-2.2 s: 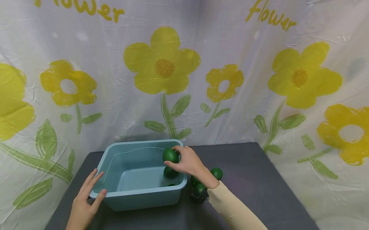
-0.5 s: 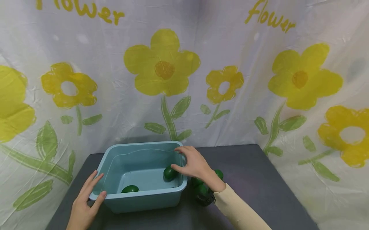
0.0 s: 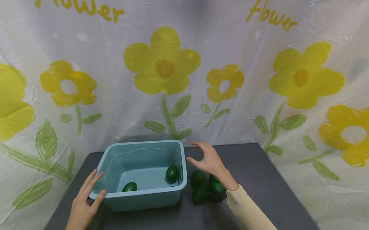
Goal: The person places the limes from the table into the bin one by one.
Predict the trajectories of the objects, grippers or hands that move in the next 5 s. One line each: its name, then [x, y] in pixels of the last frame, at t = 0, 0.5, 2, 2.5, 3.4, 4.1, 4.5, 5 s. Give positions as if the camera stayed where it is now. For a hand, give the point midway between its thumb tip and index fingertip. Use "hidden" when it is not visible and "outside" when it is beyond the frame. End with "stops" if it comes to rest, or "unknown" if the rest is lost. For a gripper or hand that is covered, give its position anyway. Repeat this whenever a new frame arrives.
green lime: [213, 178] [213, 178] [217, 176] [217, 176] [216, 175] [218, 166] [217, 154] [211, 150]
right hand: [186, 151] [202, 150] [213, 173] [213, 173] [213, 173] [215, 164] [214, 153] [208, 148]

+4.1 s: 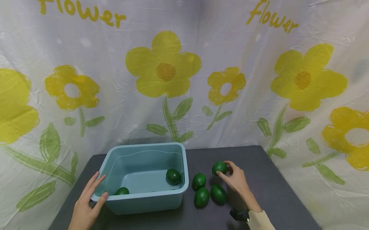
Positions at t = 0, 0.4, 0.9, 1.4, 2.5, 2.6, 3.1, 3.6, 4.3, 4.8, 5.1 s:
green lime: [220, 169] [218, 157] [212, 152] [196, 152] [171, 157] [169, 159] [171, 165] [159, 187] stops
right hand: [217, 166] [216, 155] [209, 151] [193, 150] [167, 156] [165, 158] [167, 162] [166, 163] [170, 159] [182, 152] [191, 151]

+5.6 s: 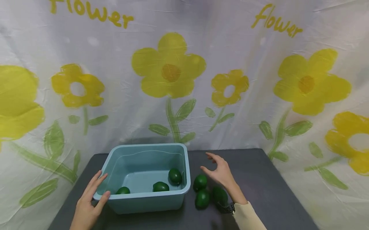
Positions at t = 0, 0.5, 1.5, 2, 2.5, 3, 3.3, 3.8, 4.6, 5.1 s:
green lime: [200, 183] [200, 183] [200, 182] [201, 181] [202, 180] [203, 177] [204, 175] [206, 169] [206, 155] [206, 151]
right hand: [199, 160] [198, 172] [196, 179] [196, 179] [196, 177] [198, 175] [199, 174] [202, 166] [201, 153] [201, 150]

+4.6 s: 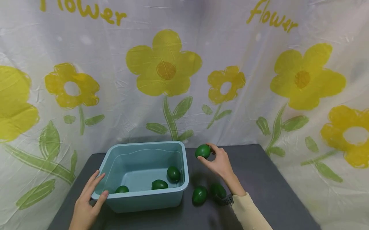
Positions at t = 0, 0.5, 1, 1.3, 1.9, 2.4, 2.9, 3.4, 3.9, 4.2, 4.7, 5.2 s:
green lime: [203, 152] [203, 149] [198, 149] [193, 150] [185, 153] [175, 157] [172, 161] [172, 165] [169, 180] stops
right hand: [199, 150] [199, 147] [194, 147] [190, 148] [180, 152] [171, 155] [168, 159] [167, 163] [167, 161] [170, 157] [188, 152] [203, 155]

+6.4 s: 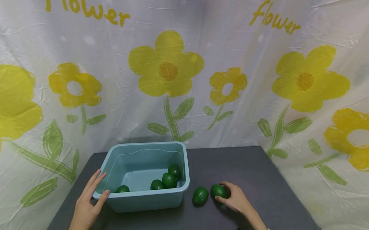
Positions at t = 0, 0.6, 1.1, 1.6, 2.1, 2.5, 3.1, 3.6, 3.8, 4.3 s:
green lime: [219, 192] [219, 193] [220, 188] [221, 175] [219, 162] [217, 156] [198, 151] [184, 154] [181, 156] [176, 161]
right hand: [213, 190] [214, 191] [215, 186] [216, 173] [215, 161] [213, 155] [195, 150] [180, 153] [177, 156] [172, 160]

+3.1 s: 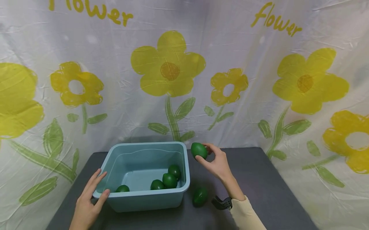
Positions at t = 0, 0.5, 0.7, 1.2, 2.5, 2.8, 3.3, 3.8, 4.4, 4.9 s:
green lime: [199, 151] [184, 154] [182, 156] [177, 160] [158, 174] stops
right hand: [195, 150] [180, 153] [177, 155] [172, 160] [175, 159] [183, 155] [194, 160] [193, 175] [193, 191] [196, 198]

